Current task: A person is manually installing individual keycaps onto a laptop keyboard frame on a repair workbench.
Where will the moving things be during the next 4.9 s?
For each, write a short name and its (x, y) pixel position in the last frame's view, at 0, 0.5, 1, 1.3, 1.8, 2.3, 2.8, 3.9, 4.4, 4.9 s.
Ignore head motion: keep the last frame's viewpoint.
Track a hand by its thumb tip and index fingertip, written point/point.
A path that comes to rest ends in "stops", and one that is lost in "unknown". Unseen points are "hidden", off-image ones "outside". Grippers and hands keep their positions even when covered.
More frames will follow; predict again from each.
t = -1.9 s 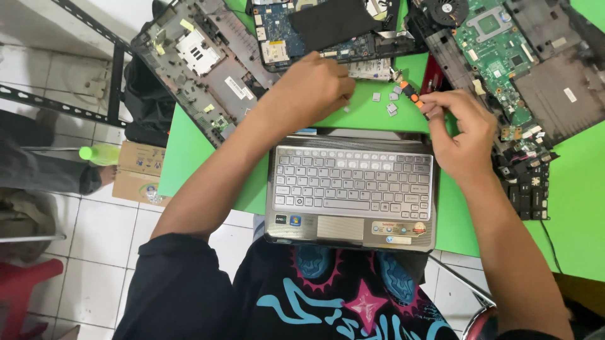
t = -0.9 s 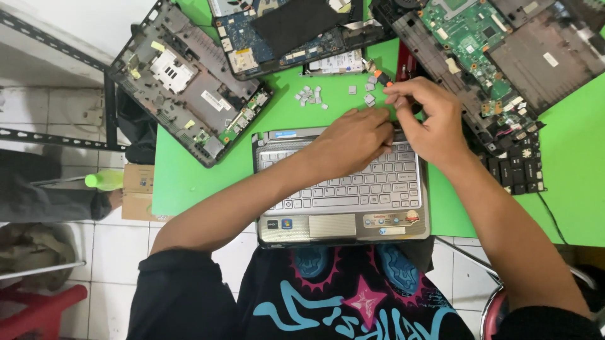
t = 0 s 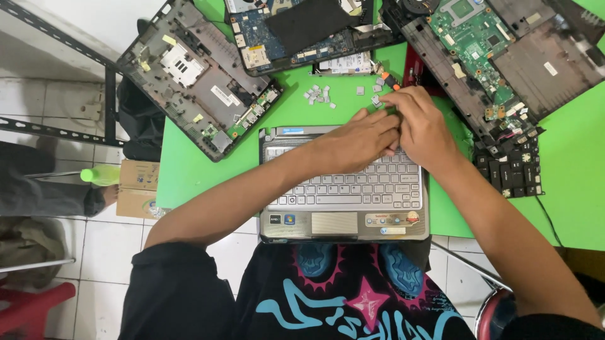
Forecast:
left hand: (395, 153)/(395, 143) (335, 89)/(329, 90) (301, 86)/(303, 91) (392, 146)/(392, 149) (395, 153)/(392, 142) (397, 151)/(397, 137) (400, 150)/(400, 138) (312, 86)/(307, 90) (297, 79)/(306, 86) (397, 155)/(401, 143)
right hand: (402, 105)/(381, 98) (410, 100)/(393, 91) (418, 92)/(403, 87) (419, 91)/(400, 86) (416, 93)/(397, 89) (411, 95)/(394, 92) (409, 96)/(392, 92) (438, 87)/(425, 84) (434, 87)/(422, 86) (428, 88)/(416, 87)

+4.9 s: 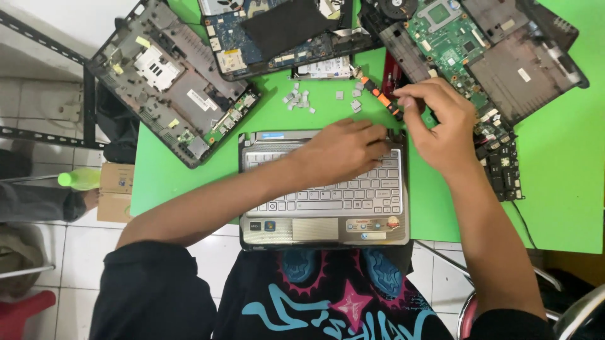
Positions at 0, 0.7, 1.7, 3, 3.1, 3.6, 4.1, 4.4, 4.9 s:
left hand: (379, 159)/(383, 147) (390, 156)/(389, 148) (342, 114)/(338, 111) (394, 160)/(406, 141) (398, 159)/(404, 143) (387, 157)/(409, 138) (387, 160)/(412, 141) (390, 160)/(416, 142) (397, 155)/(411, 159)

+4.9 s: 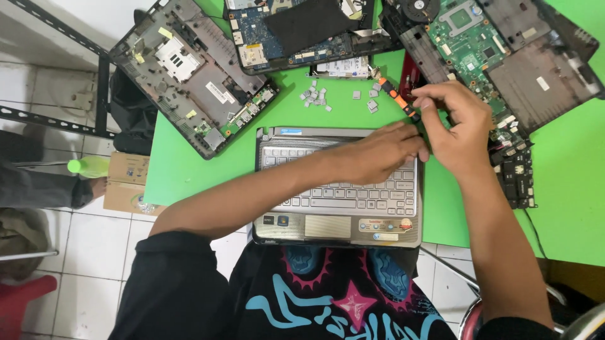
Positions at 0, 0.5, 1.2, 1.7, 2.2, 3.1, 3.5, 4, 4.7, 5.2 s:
small silver keycap: hidden hidden hidden hidden hidden hidden (342, 149) (342, 150) (333, 154) (326, 127)
left hand: (410, 157)/(424, 161) (316, 68)/(317, 70) (296, 86)/(302, 93) (297, 84)/(310, 89) (336, 101)/(335, 100) (342, 154)/(348, 143) (340, 152)/(345, 150) (340, 155)/(344, 152) (334, 164)/(339, 157) (330, 131)/(332, 128)
right hand: (426, 96)/(415, 94) (426, 130)/(423, 120) (408, 156)/(405, 131) (409, 155)/(404, 124) (348, 161)/(339, 133) (373, 148)/(365, 120) (372, 149)/(364, 124) stops

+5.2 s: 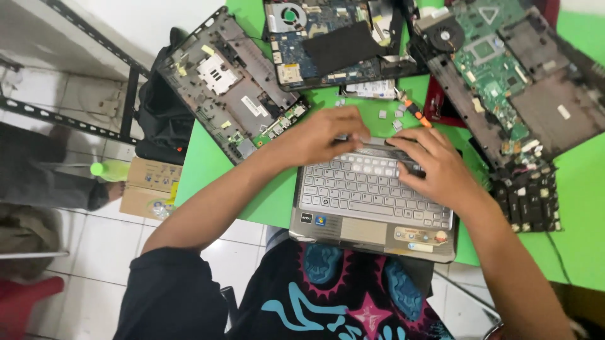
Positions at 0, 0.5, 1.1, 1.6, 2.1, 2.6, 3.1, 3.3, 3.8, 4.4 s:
left hand: (361, 147)/(364, 144) (378, 116)/(389, 113) (346, 130)/(346, 130) (348, 170)/(354, 169) (347, 171)/(360, 162) (347, 174)/(353, 173) (347, 176)/(349, 176) (347, 178)/(352, 182) (357, 128)/(355, 121) (368, 140)/(369, 121)
right hand: (398, 164)/(389, 143) (398, 163)/(390, 143) (383, 152)/(389, 126) (383, 163)/(382, 137) (381, 163)/(382, 137) (379, 165)/(384, 130) (378, 168)/(383, 131) (378, 168)/(382, 131) (375, 171)/(370, 151) (361, 192)/(352, 171)

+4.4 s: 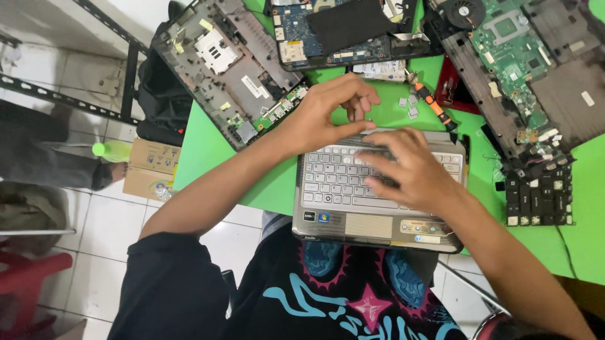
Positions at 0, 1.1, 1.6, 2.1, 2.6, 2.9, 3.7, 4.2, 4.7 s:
left hand: (375, 125)/(377, 105) (344, 156)/(340, 148) (358, 163)/(358, 153) (356, 156)/(357, 154) (348, 153)/(352, 147) (336, 120)/(343, 111) (338, 163)/(346, 157) (341, 164)/(339, 159) (335, 171)/(336, 166)
right hand: (366, 179)/(358, 157) (426, 117)/(421, 109) (401, 142)/(396, 133) (398, 142)/(395, 132) (400, 142)/(395, 133) (381, 154)/(374, 145) (413, 110)/(409, 98) (373, 131)/(368, 121) (365, 134)/(367, 119)

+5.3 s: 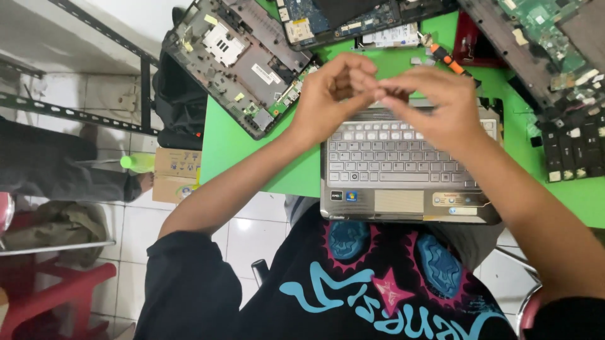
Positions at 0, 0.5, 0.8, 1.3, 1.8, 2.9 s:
small silver keycap: hidden hidden hidden (340, 116) (343, 124) (339, 129)
left hand: (379, 96)/(375, 73) (379, 94)/(379, 90) (365, 86)/(362, 85) (342, 122)/(344, 115) (344, 132)/(349, 119) (342, 134)/(348, 129)
right hand: (382, 98)/(380, 86) (432, 59)/(428, 56) (443, 52)/(433, 53) (406, 84)/(394, 85) (391, 90)/(382, 87) (388, 92)/(381, 92)

